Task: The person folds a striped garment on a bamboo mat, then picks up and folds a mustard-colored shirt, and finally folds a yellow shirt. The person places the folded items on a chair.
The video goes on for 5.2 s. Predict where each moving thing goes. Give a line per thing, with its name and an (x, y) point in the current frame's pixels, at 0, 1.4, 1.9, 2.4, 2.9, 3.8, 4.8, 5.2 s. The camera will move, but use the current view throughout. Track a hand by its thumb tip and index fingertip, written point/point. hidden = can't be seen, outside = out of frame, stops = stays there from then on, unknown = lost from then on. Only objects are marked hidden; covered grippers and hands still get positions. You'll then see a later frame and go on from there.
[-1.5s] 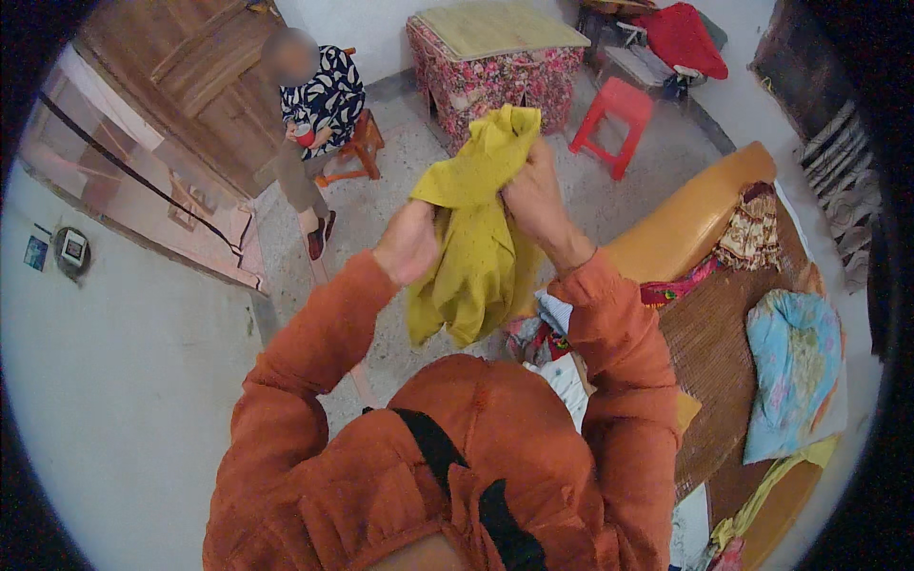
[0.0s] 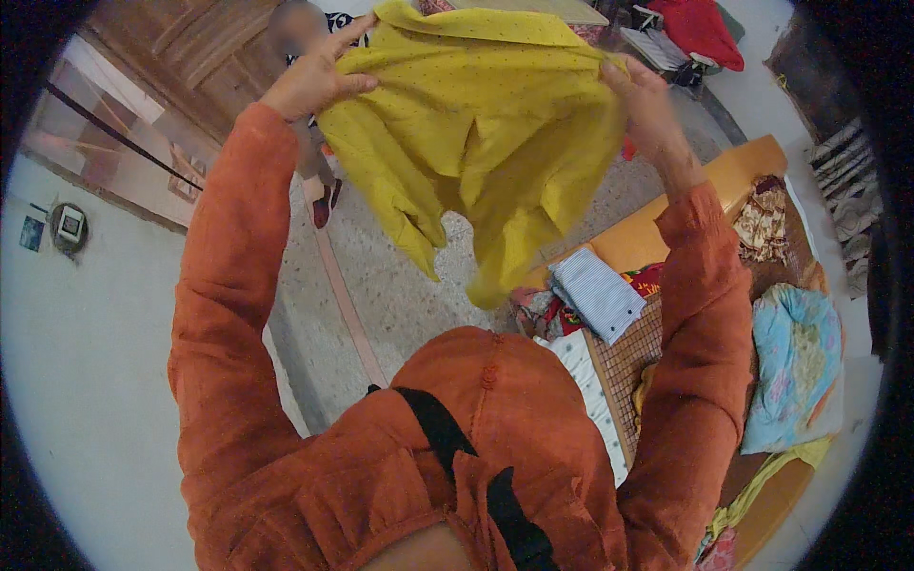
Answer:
yellow dotted shirt: (471, 121) (429, 137) (417, 135) (334, 188) (328, 170) (540, 283) (588, 364) (586, 367)
left hand: (378, 59)/(389, 41) (297, 110)/(299, 106) (273, 97)/(272, 102) (296, 74)/(306, 76) (306, 65)/(315, 67) (505, 265)/(511, 243) (584, 394)/(575, 383) (576, 389)/(568, 377)
right hand: (600, 66)/(588, 65) (588, 56)/(584, 65) (508, 59)/(503, 63) (253, 343)/(237, 314) (251, 342)/(230, 310) (584, 287)/(574, 290) (781, 385)/(788, 381) (644, 371)/(664, 366)

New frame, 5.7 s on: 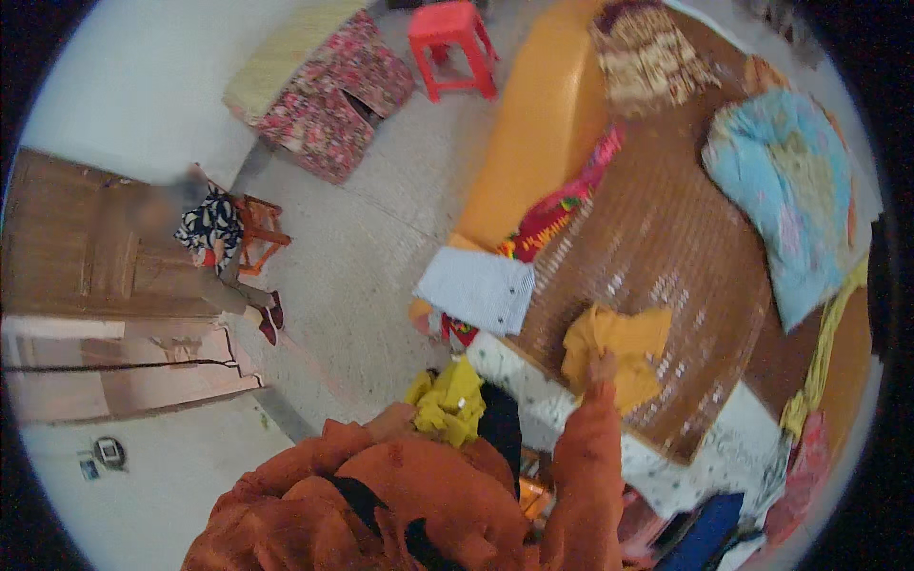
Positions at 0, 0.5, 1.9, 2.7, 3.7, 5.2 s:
yellow dotted shirt: (447, 401) (450, 417) outside outside (301, 564) (199, 65)
mustard-colored shirt: (618, 351) (442, 368) outside hidden (273, 559) (264, 68)
orange wooden chair: (533, 492) (533, 492) (533, 492) (523, 476) (451, 517) hidden
left hand: (430, 440)/(435, 424) (467, 456)/(474, 441) (324, 515)/(340, 530) (306, 519)/(329, 519) (305, 516)/(329, 520) (305, 105)/(322, 104)
right hand: (593, 348)/(602, 347) (483, 443)/(486, 399) (323, 532)/(345, 527) (419, 560)/(422, 559) (377, 564)/outside (334, 172)/(364, 125)

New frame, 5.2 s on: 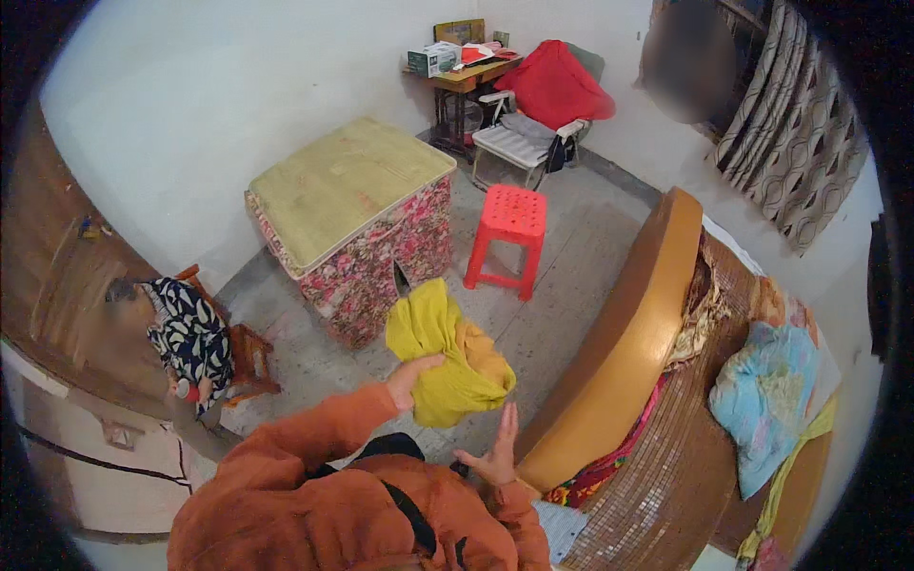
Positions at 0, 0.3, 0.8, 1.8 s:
yellow dotted shirt: (440, 357) (467, 247) (479, 148) (504, 48)
mustard-colored shirt: (484, 357) (493, 230) (455, 159) (497, 50)
left hand: (446, 357)/(460, 357) (474, 291)/(488, 300) (447, 226)/(457, 235) (499, 66)/(510, 69)
right hand: (460, 444)/(507, 403) (486, 334)/(496, 324) (502, 233)/(510, 226) (503, 219)/(500, 221)

